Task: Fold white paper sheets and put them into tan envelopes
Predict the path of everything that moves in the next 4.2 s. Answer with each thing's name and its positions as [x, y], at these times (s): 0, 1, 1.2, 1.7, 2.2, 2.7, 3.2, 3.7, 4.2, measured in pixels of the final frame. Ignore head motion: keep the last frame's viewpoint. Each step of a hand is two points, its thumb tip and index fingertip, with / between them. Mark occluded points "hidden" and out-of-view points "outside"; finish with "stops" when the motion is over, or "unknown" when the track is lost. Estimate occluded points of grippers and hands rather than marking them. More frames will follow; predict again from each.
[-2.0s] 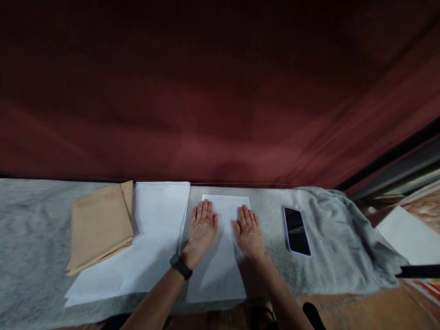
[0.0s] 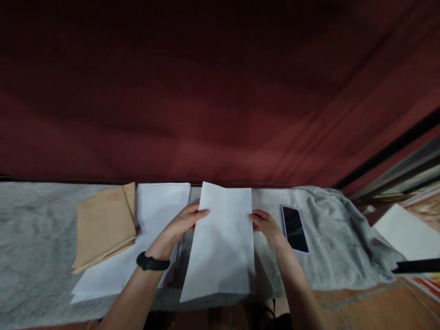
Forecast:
white paper sheet: [223, 238] [224, 219] [225, 229] [226, 222] [224, 224] [226, 225] stops
left hand: [211, 212]/[210, 215] [198, 243]/[202, 234] [197, 261]/[205, 247] [204, 235]/[202, 237] [200, 236]/[201, 226] [213, 226]/[214, 222] [227, 232]/[230, 214] [218, 224]/[212, 209] [214, 224]/[206, 208]
right hand: [248, 214]/[249, 219] [256, 235]/[254, 234] [256, 248]/[251, 243] [251, 228]/[247, 223] [251, 228]/[251, 213] [252, 225]/[251, 216] [221, 222]/[221, 210] [234, 223]/[237, 209] [246, 225]/[253, 212]

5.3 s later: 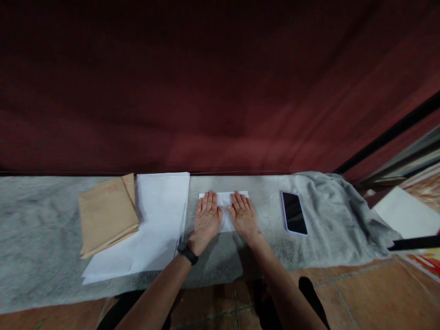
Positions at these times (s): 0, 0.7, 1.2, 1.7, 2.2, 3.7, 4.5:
left hand: [217, 209]/[214, 195] [211, 212]/[205, 198] [224, 228]/[224, 209] [221, 229]/[213, 210] [218, 230]/[208, 211] [211, 226]/[205, 207] [216, 206]/[214, 193]
right hand: [229, 208]/[231, 196] [246, 209]/[249, 197] [232, 224]/[235, 206] [241, 222]/[246, 207] [248, 222]/[252, 207] [242, 224]/[248, 208] [228, 205]/[230, 194]

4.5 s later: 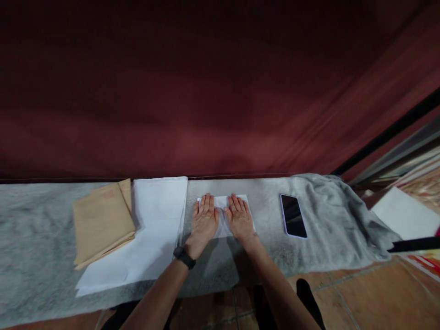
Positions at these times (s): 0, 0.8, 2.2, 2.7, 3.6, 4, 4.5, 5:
left hand: [214, 211]/[212, 198] [203, 210]/[197, 201] unknown
right hand: [226, 210]/[229, 198] [221, 231]/[227, 210] [253, 220]/[254, 208] [238, 229]/[238, 213] [241, 239]/[248, 219] [240, 232]/[247, 213] [223, 222]/[224, 209] [233, 217]/[239, 204]

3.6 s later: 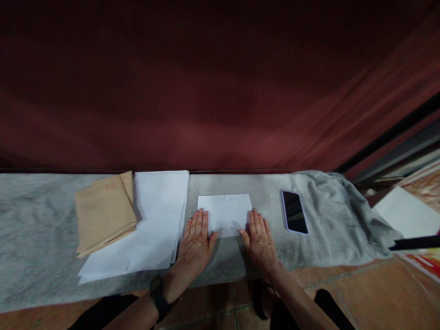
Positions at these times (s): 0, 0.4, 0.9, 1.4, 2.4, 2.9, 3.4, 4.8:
left hand: [214, 234]/[207, 214] [216, 228]/[213, 208] [220, 220]/[222, 203] [211, 211]/[205, 198] [224, 215]/[227, 200] [217, 209]/[213, 195] [211, 212]/[203, 198] [221, 237]/[217, 217]
right hand: [241, 232]/[249, 213] [241, 226]/[248, 208] [224, 216]/[225, 203] [234, 211]/[240, 198] [226, 211]/[227, 199] [233, 208]/[237, 196] [243, 210]/[251, 198] [250, 221]/[257, 208]

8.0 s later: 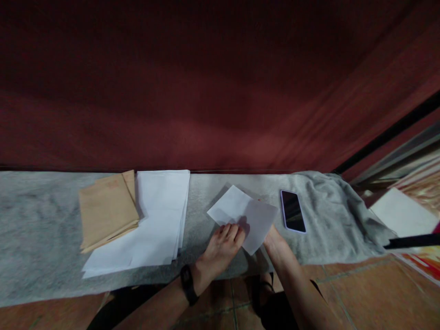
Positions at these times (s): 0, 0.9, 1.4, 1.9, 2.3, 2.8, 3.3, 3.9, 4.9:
left hand: [233, 239]/[243, 233] [253, 233]/[246, 216] [232, 226]/[234, 208] [223, 221]/[218, 205] [227, 217]/[225, 201] [228, 211]/[227, 196] [220, 210]/[215, 197] [233, 229]/[233, 212] [234, 223]/[231, 210]
right hand: [253, 200]/[246, 204] [250, 207]/[252, 193] [235, 215]/[235, 202] [242, 218]/[248, 204] [244, 214]/[250, 202] [239, 211]/[242, 199] [248, 212]/[257, 200] [243, 224]/[247, 209] [262, 204]/[247, 208]

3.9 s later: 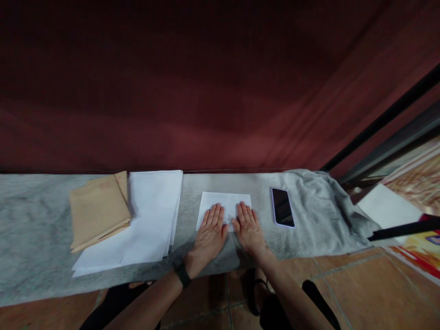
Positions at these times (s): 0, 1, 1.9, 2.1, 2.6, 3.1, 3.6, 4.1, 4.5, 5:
white paper sheet: [225, 212] [225, 209] [212, 210] [212, 210] [220, 210] [217, 208] stops
left hand: [225, 227]/[224, 209] [225, 220]/[223, 208] [205, 209]/[204, 204] [207, 210]/[208, 207] [208, 209]/[210, 209] [206, 202]/[211, 190] [225, 230]/[219, 210] [212, 228]/[213, 209] [207, 224]/[202, 208] [216, 219]/[219, 203]
right hand: [234, 221]/[238, 207] [251, 200]/[238, 206] [223, 221]/[218, 213] [224, 219]/[218, 210] [231, 203]/[235, 192] [230, 211]/[233, 214] [235, 215]/[235, 215] [219, 224]/[219, 209] [228, 223]/[232, 207] [218, 214]/[220, 201]

